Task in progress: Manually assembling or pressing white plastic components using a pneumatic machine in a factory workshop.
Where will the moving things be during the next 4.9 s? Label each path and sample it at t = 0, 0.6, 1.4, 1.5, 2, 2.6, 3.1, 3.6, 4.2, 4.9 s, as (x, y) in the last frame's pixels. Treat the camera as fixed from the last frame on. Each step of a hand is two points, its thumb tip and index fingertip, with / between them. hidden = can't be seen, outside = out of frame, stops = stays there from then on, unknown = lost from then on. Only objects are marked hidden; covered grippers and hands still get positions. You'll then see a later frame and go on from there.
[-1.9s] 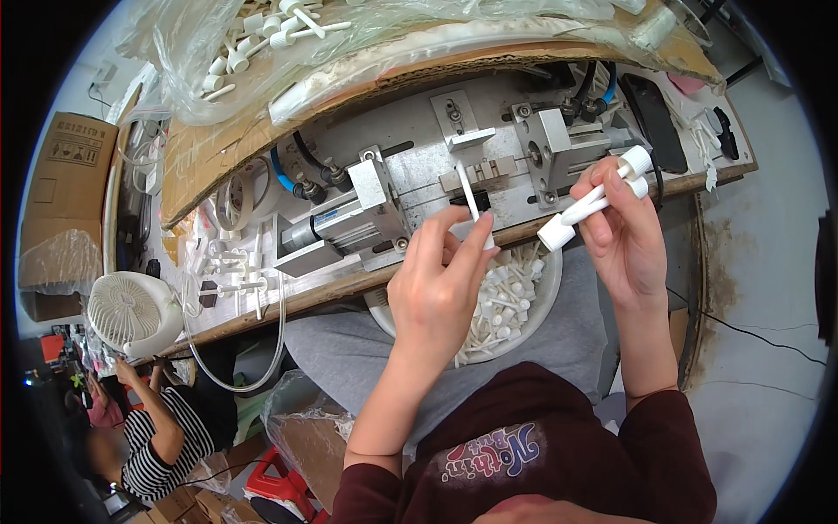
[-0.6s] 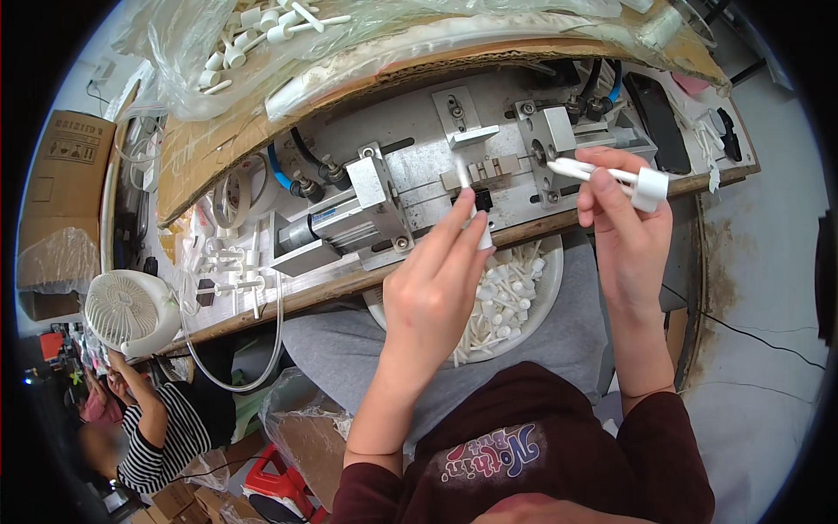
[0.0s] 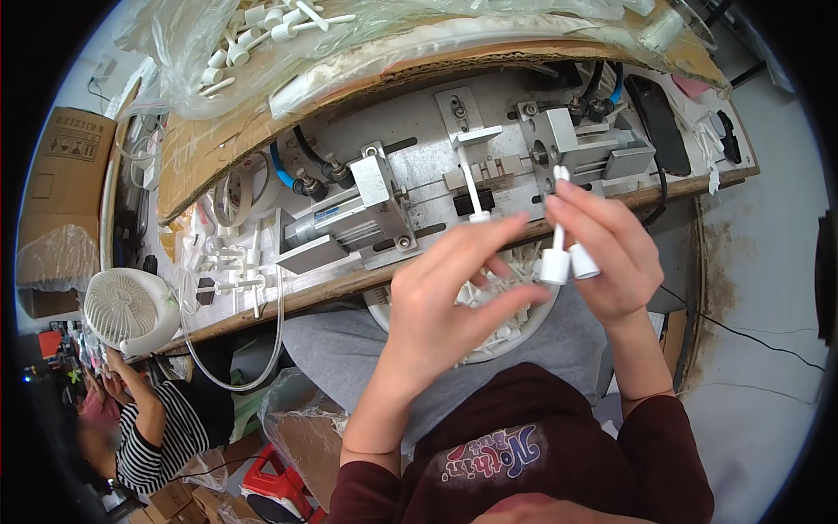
white plastic applicator cap: (558, 249) (467, 175) hidden hidden hidden hidden hidden hidden hidden hidden
bunch of white applicator caps: (577, 246) (573, 222) (475, 189) (471, 182) (486, 200) hidden hidden hidden hidden hidden
left hand: (522, 276)/(518, 228) (490, 237)/(488, 212) (494, 344)/(497, 322) (493, 354)/(496, 335) (418, 321)/(409, 303) (401, 263)/(395, 252) (412, 264)/(411, 260) (434, 299)/(425, 285) (528, 298)/(509, 301) (491, 278)/(474, 273)
right hand: (558, 233)/(557, 194) (532, 245)/(552, 178) (500, 249)/(495, 230) (495, 239)/(496, 226) (504, 318)/(509, 278) (481, 302)/(469, 256) (478, 265)/(481, 212) (487, 297)/(476, 260) (506, 321)/(486, 315) outside

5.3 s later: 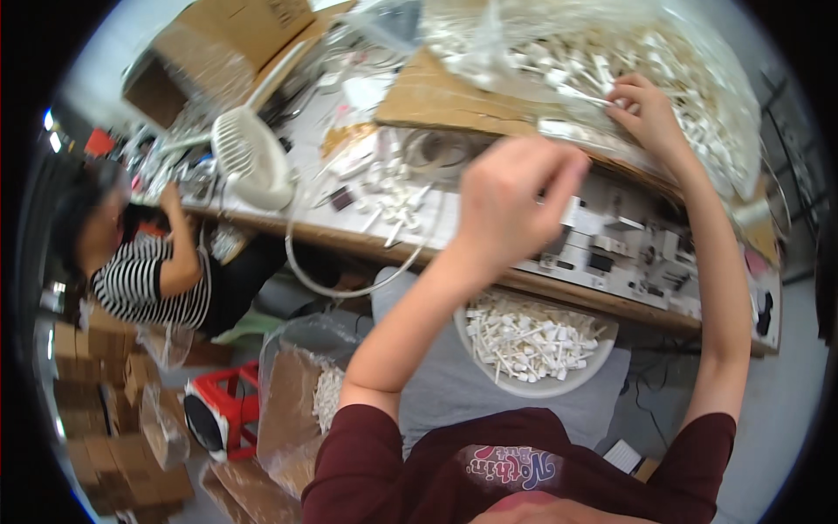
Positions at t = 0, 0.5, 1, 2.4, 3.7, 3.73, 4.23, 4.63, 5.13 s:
white plastic applicator cap: (585, 97) (617, 127) (611, 249) hidden hidden hidden hidden hidden hidden
white plastic applicator cap: hidden hidden (666, 160) (605, 243) hidden hidden hidden hidden hidden
white plastic applicator cap: hidden hidden hidden hidden (590, 308) (591, 309) (608, 286) (608, 256) (610, 240)
white plastic applicator cap: hidden hidden hidden hidden hidden hidden hidden (655, 99) (691, 105)
left hand: (577, 165)/(578, 159) (596, 126)/(600, 115) (601, 287)/(614, 261) (637, 131)/(637, 113) (564, 348)/(580, 329) (566, 349)/(583, 330) (590, 322)/(602, 304) (589, 302)/(599, 284) (592, 294)/(601, 275)
right hand: (611, 109)/(613, 101) (635, 143)/(639, 136) (663, 182)/(667, 155) (602, 300)/(604, 279) (537, 78)/(549, 53) (544, 81)/(551, 55) (623, 129)/(617, 106) (649, 119)/(657, 116) (704, 101)/(695, 96)

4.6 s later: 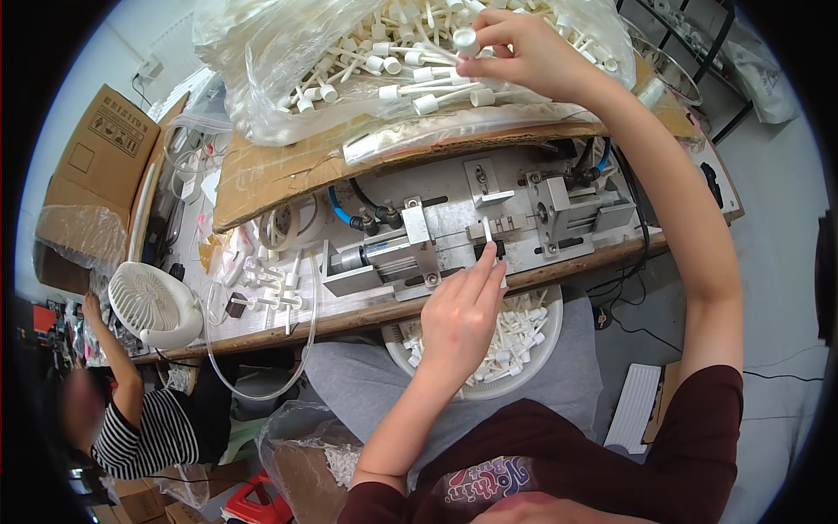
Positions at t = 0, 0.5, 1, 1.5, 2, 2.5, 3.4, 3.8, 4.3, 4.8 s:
white plastic applicator cap: (490, 238) (487, 219) (305, 447) hidden hidden hidden hidden hidden hidden hidden
white plastic applicator cap: hidden hidden (555, 241) (530, 311) (536, 346) (524, 327) (486, 246) (487, 225) (487, 231) hidden
white plastic applicator cap: (467, 42) (508, 25) (581, 215) (554, 290) (566, 332) (556, 312) (570, 254) (581, 253) (533, 252) (489, 228)
left hand: (499, 290)/(498, 268) (499, 279)/(498, 257) outside/(334, 519) unknown
right hand: (469, 68)/(480, 59) (519, 11)/(509, 12) (550, 221)/(554, 215) (521, 300)/(531, 291) (524, 344)/(532, 336) (511, 329)/(527, 325) (552, 256)/(540, 246) (619, 252)/(565, 229) (531, 290)/(536, 262) (500, 280)/(497, 259)

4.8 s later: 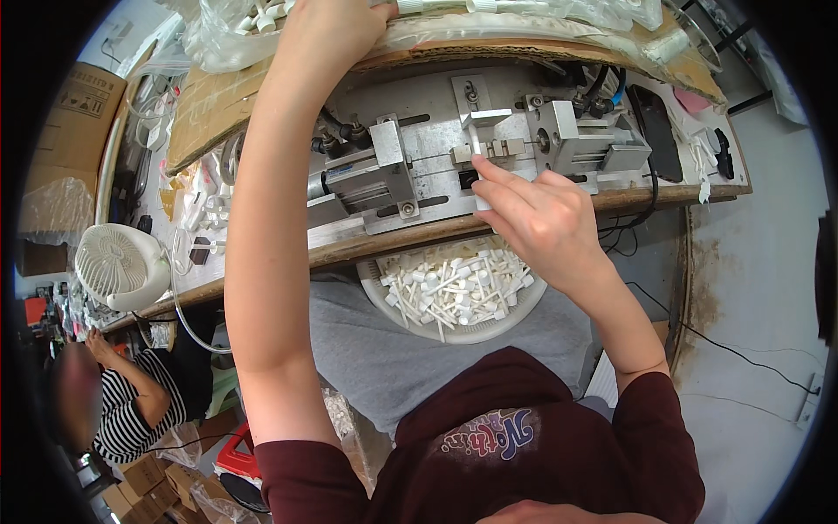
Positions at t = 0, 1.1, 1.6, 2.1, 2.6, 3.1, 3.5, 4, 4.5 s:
white plastic applicator cap: (477, 155) (474, 175) hidden hidden hidden hidden hidden hidden hidden
white plastic applicator cap: hidden (451, 155) (479, 147) (471, 154) hidden hidden hidden hidden hidden
white plastic applicator cap: hidden hidden hidden hidden (478, 182) (472, 151) (479, 171) hidden hidden
white plastic applicator cap: hidden hidden hidden hidden hidden hidden (534, 251) (474, 151) (480, 171)
bunch of white applicator caps: hidden hidden hidden outside (581, 183) (567, 209) (560, 201) (586, 203) (580, 202)
left hand: (384, 4)/outside (454, 206)/(460, 162) (483, 213)/(485, 187) (488, 214)/(483, 175) (476, 226)/(483, 195) (482, 213)/(487, 188) (523, 281)/(537, 240) (485, 214)/(486, 188) (529, 281)/(538, 229)
right hand: (488, 216)/(485, 191) (468, 58)/(465, 23) outside outside (541, 172)/(545, 154) (559, 171)/(552, 186) (529, 193)/(529, 205) (570, 180)/(570, 194) (571, 173)/(553, 180)

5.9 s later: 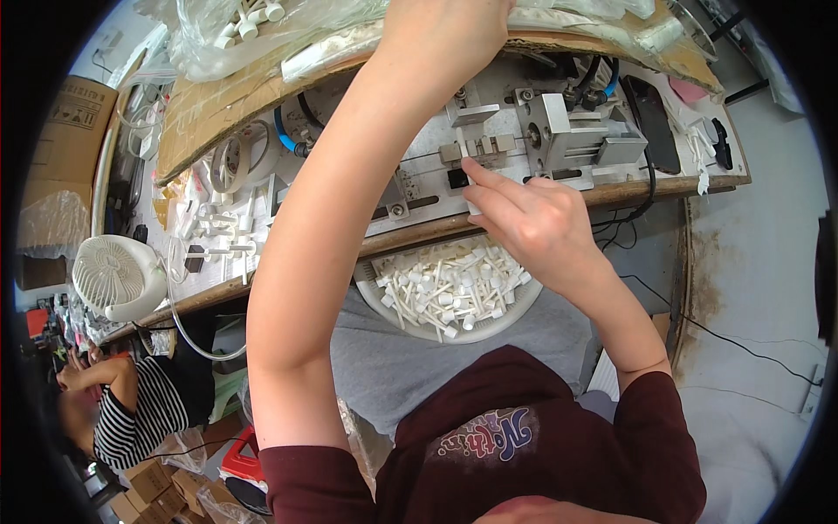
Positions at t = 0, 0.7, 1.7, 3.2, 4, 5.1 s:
white plastic applicator cap: hidden (347, 45) (466, 150) hidden hidden hidden
white plastic applicator cap: hidden hidden hidden (469, 163) (470, 188) hidden
white plastic applicator cap: hidden hidden hidden (555, 174) (518, 208) (468, 161)
bunch of white applicator caps: hidden hidden outside (558, 195) (530, 222) (588, 240)
left hand: outside (379, 73)/(370, 23) (475, 215)/(478, 188) (480, 218)/(479, 192) (506, 253)/(503, 224) (502, 237)/(503, 205)
right hand: (487, 216)/(482, 195) (480, 37)/(489, 18) outside (532, 185)/(527, 201) (516, 209)/(499, 230) (577, 190)/(531, 179)

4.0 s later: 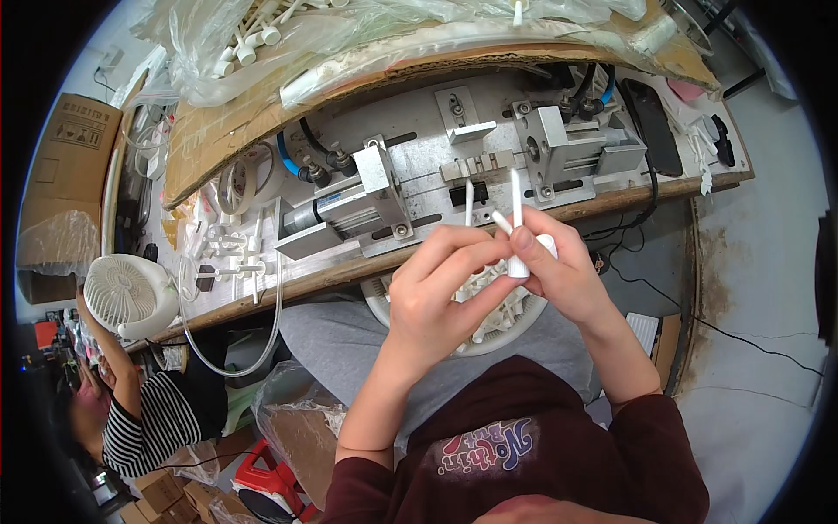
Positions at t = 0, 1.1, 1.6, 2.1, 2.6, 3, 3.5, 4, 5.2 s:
white plastic applicator cap: (517, 225) (467, 179) hidden hidden hidden hidden hidden hidden hidden
white plastic applicator cap: hidden (587, 224) (475, 206) (465, 169) (471, 214) hidden hidden hidden hidden
bunch of white applicator caps: (530, 238) (588, 253) (557, 263) (573, 225) (504, 203) (466, 175) (465, 168) hidden hidden
white plastic applicator cap: hidden hidden hidden hidden hidden hidden outside (463, 197) hidden
white plastic applicator cap: hidden hidden hidden hidden (519, 8) (519, 8) (519, 8) (511, 14) (463, 176)
left hand: (508, 270)/(503, 242) (504, 254)/(503, 223) (494, 259)/(483, 227) (482, 228)/(478, 202) (390, 17)/outside outside (390, 1)/outside (470, 241)/(469, 201) outside
right hand: (515, 226)/(501, 247) (575, 204)/(530, 194) (578, 206)/(522, 211) (621, 238)/(558, 201) (509, 250)/(511, 221) (489, 234)/(481, 214) (486, 220)/(482, 200) (522, 7)/outside (496, 234)/(492, 221)

